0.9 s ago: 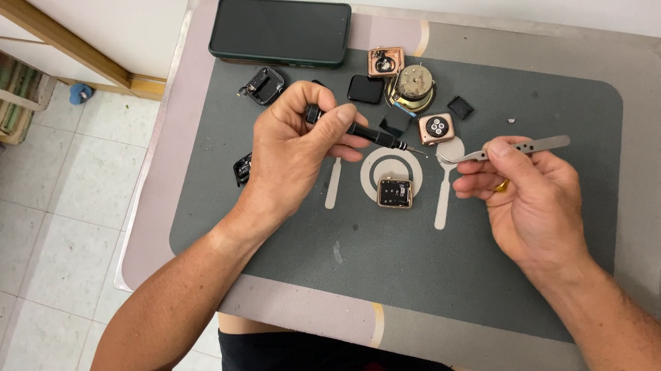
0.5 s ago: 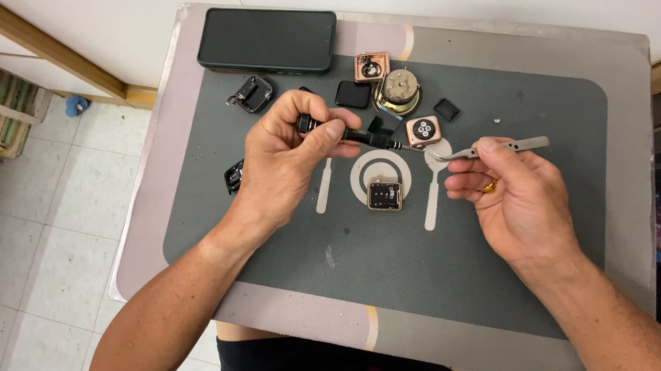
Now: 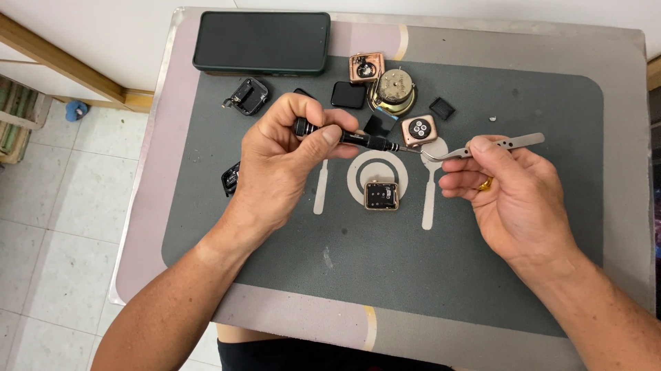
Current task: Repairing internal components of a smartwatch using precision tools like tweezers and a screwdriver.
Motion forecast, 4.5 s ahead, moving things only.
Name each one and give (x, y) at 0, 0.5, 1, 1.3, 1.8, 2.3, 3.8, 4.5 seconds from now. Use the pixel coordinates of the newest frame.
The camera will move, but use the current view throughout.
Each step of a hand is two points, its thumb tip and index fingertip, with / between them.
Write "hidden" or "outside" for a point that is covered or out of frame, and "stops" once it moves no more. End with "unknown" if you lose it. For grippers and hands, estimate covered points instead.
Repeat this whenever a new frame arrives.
black precision screwdriver: (353, 138) (353, 139) (352, 139) (368, 158) (382, 175) (374, 165) (326, 191) (327, 188)
curved metal tweezers: (485, 147) (486, 147) (488, 147) (537, 140) (484, 182) (490, 186) (459, 134) (420, 136)
left hand: (335, 129)/(325, 128) (336, 130)/(323, 130) (336, 130)/(323, 129) (358, 158)/(352, 149) (382, 171)/(381, 165) (377, 162)/(377, 147) (343, 148)/(353, 118) (339, 142)/(351, 112)
right hand: (476, 144)/(466, 152) (475, 144)/(468, 150) (476, 145)/(470, 151) (506, 140)/(502, 141) (462, 187)/(457, 188) (466, 191)/(463, 190) (449, 145)/(445, 163) (414, 141)/(438, 168)

